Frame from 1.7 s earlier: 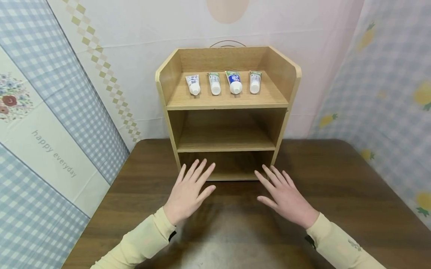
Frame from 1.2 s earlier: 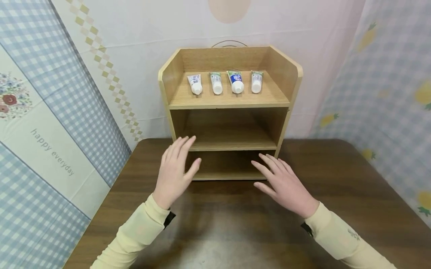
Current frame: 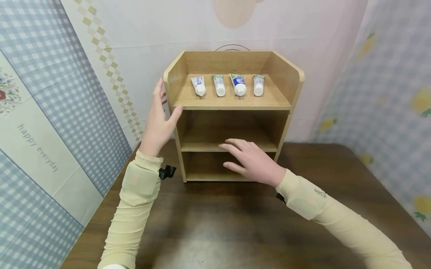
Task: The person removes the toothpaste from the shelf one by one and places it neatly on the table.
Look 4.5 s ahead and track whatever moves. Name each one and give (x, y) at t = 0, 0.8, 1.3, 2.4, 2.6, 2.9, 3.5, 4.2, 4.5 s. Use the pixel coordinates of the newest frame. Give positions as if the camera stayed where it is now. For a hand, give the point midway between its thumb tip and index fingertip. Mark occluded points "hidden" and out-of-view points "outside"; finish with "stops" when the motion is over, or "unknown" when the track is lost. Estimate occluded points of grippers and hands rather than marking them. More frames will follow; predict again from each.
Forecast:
white toothpaste tube with blue lettering: (199, 85) (199, 85) (199, 85) (197, 83) (198, 83) (198, 88) (199, 95) (201, 97) (202, 97)
left hand: (173, 92) (175, 81) (173, 84) stops
right hand: (223, 155) (204, 125) (201, 106) (193, 91) (193, 93) (195, 97) (203, 101) (207, 105) (210, 109)

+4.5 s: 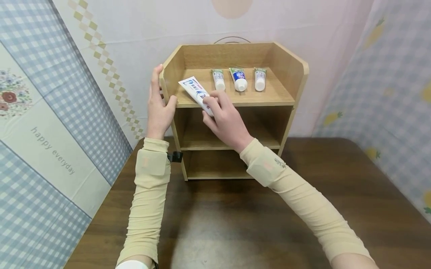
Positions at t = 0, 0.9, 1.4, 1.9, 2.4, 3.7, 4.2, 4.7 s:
white toothpaste tube with blue lettering: (198, 94) (202, 102) (206, 108) (209, 114) (220, 124) (258, 158) (274, 169) (286, 180)
right hand: (207, 107) (214, 117) (219, 124) (224, 132) (235, 141) (270, 170) (286, 182) (299, 194)

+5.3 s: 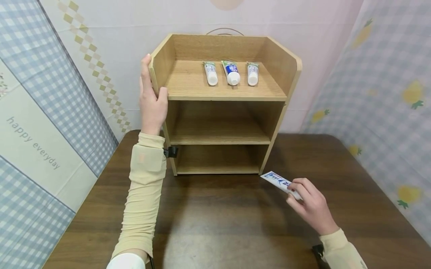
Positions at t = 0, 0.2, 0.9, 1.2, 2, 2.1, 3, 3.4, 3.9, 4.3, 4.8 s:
white toothpaste tube with blue lettering: (281, 184) (282, 184) (281, 184) (282, 183) (282, 180) (282, 177) (280, 159) (280, 155) (278, 156) (278, 164) (278, 164)
right hand: (291, 191) (291, 190) (288, 195) (286, 198) (283, 193) (282, 190) (278, 171) (278, 167) (279, 167) (277, 166) (259, 157)

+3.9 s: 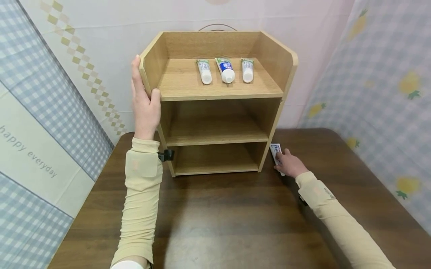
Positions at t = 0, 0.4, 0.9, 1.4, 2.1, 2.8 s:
white toothpaste tube with blue lettering: (277, 156) (277, 165) stops
right hand: (278, 164) (275, 163) (257, 155) (242, 125) (215, 86) (203, 80)

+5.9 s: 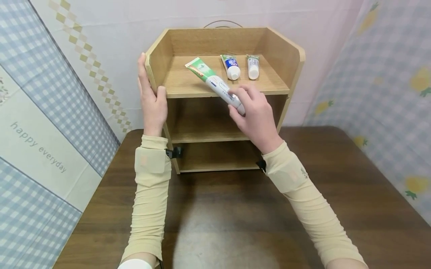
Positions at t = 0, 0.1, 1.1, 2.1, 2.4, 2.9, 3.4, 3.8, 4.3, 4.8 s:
green and white toothpaste tube: (216, 84) (216, 84) (206, 114) (252, 133) (258, 140) (270, 148) (294, 147) (308, 148) (321, 145) (322, 148)
right hand: (232, 99) (232, 100) (228, 120) (270, 143) (278, 149) (289, 155) (316, 156) (331, 156) (344, 155) (339, 157)

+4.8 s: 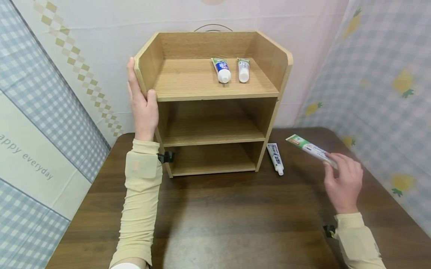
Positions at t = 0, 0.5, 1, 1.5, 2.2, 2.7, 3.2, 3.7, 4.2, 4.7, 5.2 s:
green and white toothpaste tube: (312, 149) (310, 160) (304, 169) (300, 173) (300, 176) (297, 168) (294, 160) (293, 158) (292, 158) (296, 171) hidden
right hand: (328, 158) (322, 163) (313, 173) (305, 181) (304, 183) (300, 174) (296, 167) (294, 162) (295, 162) (280, 147) (253, 140)

